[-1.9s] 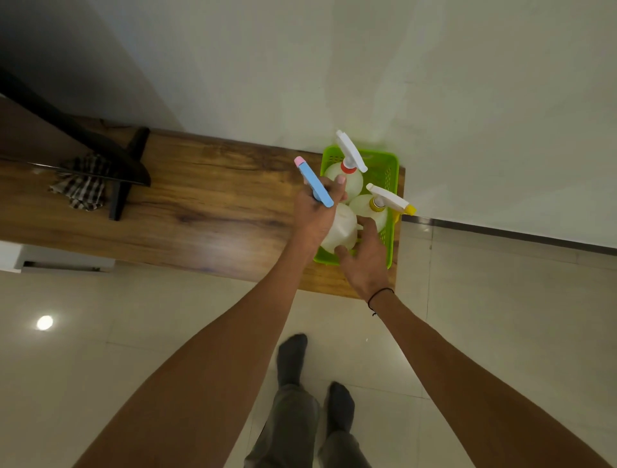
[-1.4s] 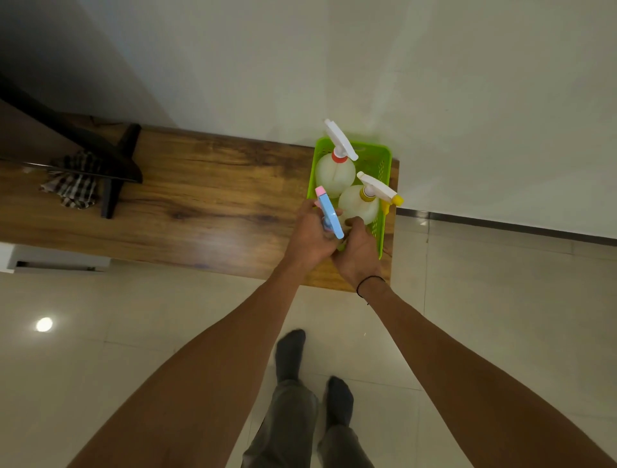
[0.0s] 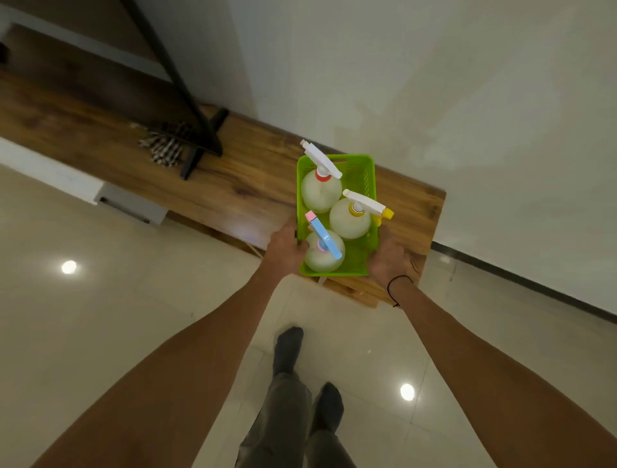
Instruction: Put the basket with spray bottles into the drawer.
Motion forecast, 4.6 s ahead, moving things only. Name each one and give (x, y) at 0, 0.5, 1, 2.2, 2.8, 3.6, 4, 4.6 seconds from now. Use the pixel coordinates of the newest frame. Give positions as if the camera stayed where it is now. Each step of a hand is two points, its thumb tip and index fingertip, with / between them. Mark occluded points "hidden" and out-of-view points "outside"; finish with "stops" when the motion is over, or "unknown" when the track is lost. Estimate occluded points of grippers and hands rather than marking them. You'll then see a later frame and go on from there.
spray bottle with blue nozzle: (324, 248) (220, 269) (135, 283) (173, 286) (190, 287) (182, 287) stops
green plastic basket: (337, 216) (219, 232) (124, 251) (161, 271) (180, 274) (169, 274) stops
white drawer: (50, 174) (50, 174) (50, 174) (50, 174) (50, 174) (75, 191) (70, 189) (51, 192)
left hand: (302, 243)/(300, 225) (203, 269)/(193, 248) (123, 289)/(101, 267) (164, 288)/(149, 289) (181, 290)/(169, 292) (102, 283)/(97, 277) (73, 232)/(75, 231) (62, 236)/(58, 237)
right hand: (375, 254)/(373, 230) (276, 247)/(271, 227) (188, 249)/(173, 228) (190, 258)/(190, 255) (204, 263)/(202, 259) (130, 218)/(120, 214) (114, 217)/(108, 206) (99, 244)/(85, 240)

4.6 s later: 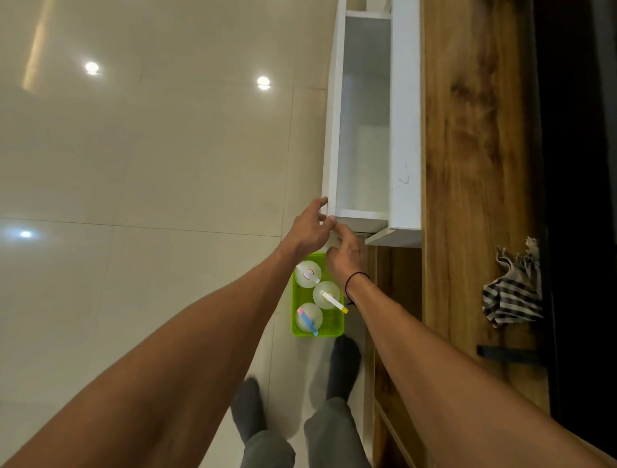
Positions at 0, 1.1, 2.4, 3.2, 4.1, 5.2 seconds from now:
spray bottle with blue nozzle: (308, 317) (308, 317) (308, 317) (307, 318) (305, 349) (319, 182)
green plastic basket: (318, 295) (318, 295) (318, 295) (318, 295) (321, 306) (336, 146)
white drawer: (361, 121) (325, 128) (317, 137) stops
left hand: (331, 216)/(324, 200) (239, 210)/(243, 200) (275, 275)/(273, 268) (294, 298)/(292, 278) (278, 304)/(281, 274) (287, 170)/(287, 145)
right hand: (335, 255)/(332, 226) (269, 247)/(252, 220) (335, 270)/(341, 264) (341, 285)/(343, 277) (370, 284)/(369, 273) (382, 142)/(380, 140)

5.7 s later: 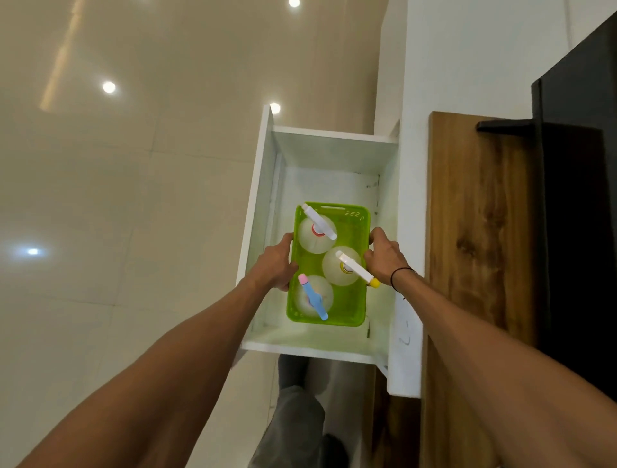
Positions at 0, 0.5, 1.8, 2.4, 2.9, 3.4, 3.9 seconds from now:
spray bottle with blue nozzle: (313, 295) (305, 263) (314, 254) (314, 254) (314, 254) hidden hidden
green plastic basket: (329, 264) (317, 238) (326, 228) (326, 228) (326, 228) (326, 228) hidden
white drawer: (321, 241) (321, 241) (321, 241) (327, 246) (342, 247) (358, 244) (370, 250)
left hand: (292, 264)/(294, 239) (290, 244)/(292, 223) (268, 213)/(258, 212) (272, 218)/(264, 239) (310, 222)/(308, 246) (358, 231)/(352, 250) (398, 234)/(387, 255)
right hand: (372, 250)/(371, 244) (356, 236)/(355, 231) (352, 230)/(354, 222) (275, 305)/(264, 285) (312, 306)/(303, 283) (353, 324)/(351, 295) (383, 331)/(390, 302)

